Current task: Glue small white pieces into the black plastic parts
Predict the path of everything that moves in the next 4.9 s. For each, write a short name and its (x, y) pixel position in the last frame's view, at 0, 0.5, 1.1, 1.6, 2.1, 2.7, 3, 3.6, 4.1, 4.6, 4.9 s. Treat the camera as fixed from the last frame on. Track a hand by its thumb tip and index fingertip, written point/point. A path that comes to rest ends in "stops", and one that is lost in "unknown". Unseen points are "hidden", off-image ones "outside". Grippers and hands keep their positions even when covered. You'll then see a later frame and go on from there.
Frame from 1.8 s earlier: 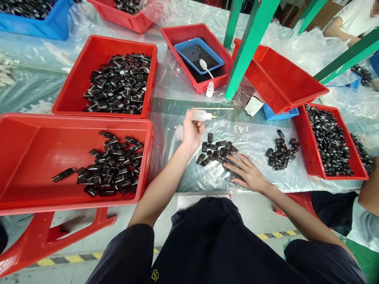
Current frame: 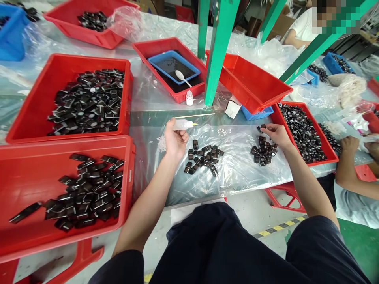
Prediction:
clear glue bottle with yellow nozzle: (183, 125) (184, 125) (184, 125) (179, 123) (179, 123) (180, 123) (180, 123) (181, 123) (186, 125) (193, 128) (193, 129)
black plastic part: (261, 128) (261, 129) (262, 128) (223, 131) (218, 130) (222, 129) (225, 128) (219, 128) (222, 130) (220, 131) (219, 132)
left hand: (173, 112)/(180, 124) (175, 112)/(180, 125) (175, 112)/(180, 125) (170, 111)/(177, 124) (169, 111)/(176, 123) (170, 111)/(178, 123) (169, 109)/(178, 123) (171, 112)/(179, 123) (178, 113)/(184, 126) (189, 116)/(190, 128) (190, 117)/(190, 129)
right hand: (258, 128)/(262, 130) (260, 128)/(263, 129) (257, 127)/(260, 127) (223, 129)/(222, 129) (208, 130)/(218, 134) (217, 122)/(219, 130) (222, 121)/(221, 125) (219, 133)/(216, 124) (217, 138)/(214, 133) (216, 142)/(211, 136) (215, 143)/(210, 136)

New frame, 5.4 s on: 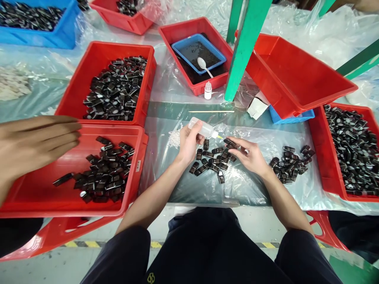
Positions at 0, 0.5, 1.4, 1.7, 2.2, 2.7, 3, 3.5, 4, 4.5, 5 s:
left hand: (204, 115)/(205, 128) (209, 119)/(202, 130) (209, 123)/(209, 132) (208, 123)/(208, 134) stops
right hand: (226, 150)/(223, 138) (229, 154)/(222, 142) (230, 149)/(222, 142) (230, 148)/(222, 142) (232, 147)/(223, 141) stops

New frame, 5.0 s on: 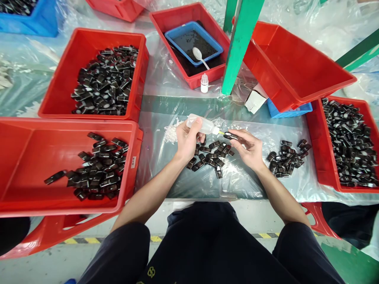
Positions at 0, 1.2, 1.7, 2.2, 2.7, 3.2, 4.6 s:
clear glue bottle with yellow nozzle: (203, 125) (191, 118) (192, 119) (193, 118) (193, 119) (192, 117) (195, 120)
black plastic part: (229, 136) (226, 147) (232, 149) (229, 145) (226, 134) (231, 124) (223, 131)
left hand: (202, 116)/(204, 127) (186, 99)/(188, 123) (189, 99)/(190, 123) (189, 100)/(190, 123) (186, 99)/(189, 120) (180, 96)/(191, 118) (189, 102)/(192, 123)
right hand: (228, 139)/(224, 132) (222, 149)/(219, 143) (227, 152)/(228, 149) (225, 146)/(230, 145) (224, 130)/(228, 129) (230, 121)/(229, 126) (222, 134)/(219, 131)

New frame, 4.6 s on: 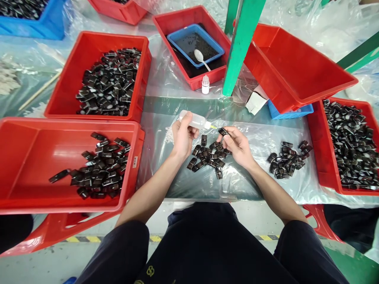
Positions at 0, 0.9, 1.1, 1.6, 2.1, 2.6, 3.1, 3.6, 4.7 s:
clear glue bottle with yellow nozzle: (196, 121) (198, 122) (198, 122) (197, 120) (197, 120) (197, 120) (197, 121) (194, 119) (189, 117)
left hand: (190, 103)/(192, 124) (196, 110)/(196, 125) (197, 110)/(196, 125) (197, 108)/(196, 122) (195, 106)/(197, 121) (195, 108)/(195, 123) (195, 107)/(194, 123) (189, 101)/(191, 120) (180, 101)/(184, 114)
right hand: (223, 135)/(219, 131) (224, 136)/(218, 134) (224, 136)/(219, 134) (226, 131)/(215, 131) (223, 135)/(220, 127) (223, 135)/(220, 127) (223, 135)/(219, 127) (222, 135)/(221, 126) (278, 157)/(268, 154)

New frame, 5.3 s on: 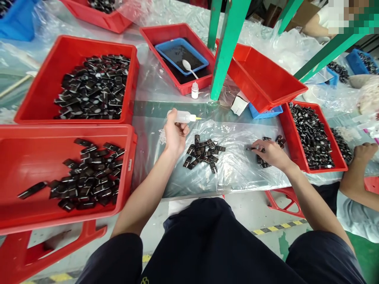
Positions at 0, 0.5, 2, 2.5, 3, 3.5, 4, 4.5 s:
clear glue bottle with yellow nozzle: (183, 117) (184, 117) (184, 117) (184, 118) (189, 120) (191, 121) (194, 123) (195, 123)
black plastic part: (251, 148) (247, 143) (225, 127) (230, 123) (215, 131) stops
left hand: (174, 100)/(178, 115) (174, 101)/(179, 116) (177, 102)/(182, 117) (176, 100)/(181, 117) (183, 104)/(185, 121) (188, 107)/(187, 125) (194, 111)/(192, 125) (194, 110)/(194, 124)
right hand: (253, 150)/(251, 149) (244, 144)/(241, 144) (216, 124)/(222, 133) (225, 123)/(223, 123) (215, 133)/(211, 134) stops

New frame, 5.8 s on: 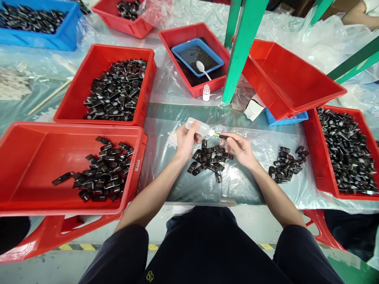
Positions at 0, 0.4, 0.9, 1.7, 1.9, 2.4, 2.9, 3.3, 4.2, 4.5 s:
clear glue bottle with yellow nozzle: (201, 129) (200, 128) (200, 128) (200, 128) (201, 127) (195, 125) (195, 124) (193, 124) (196, 125) (198, 126)
black plastic part: (223, 137) (225, 136) (224, 137) (224, 137) (225, 136) (225, 136) (215, 145) hidden hidden hidden
black plastic part: hidden hidden hidden hidden hidden hidden hidden hidden (258, 155) (247, 138)
left hand: (200, 116)/(200, 129) (199, 116)/(200, 130) (200, 118)/(199, 131) (200, 116)/(198, 132) (200, 117)/(200, 130) (190, 108)/(191, 125) (188, 107)/(191, 125) (185, 106)/(190, 122) (190, 106)/(193, 124) (192, 109)/(193, 124)
right hand: (226, 138)/(218, 136) (223, 140)/(220, 133) (223, 140)/(220, 133) (223, 141)/(219, 133) (223, 141)/(220, 133) (222, 140)/(220, 133) (213, 147)/(209, 139) (273, 157)/(266, 154) (250, 155)/(250, 155) (245, 136)/(241, 138)

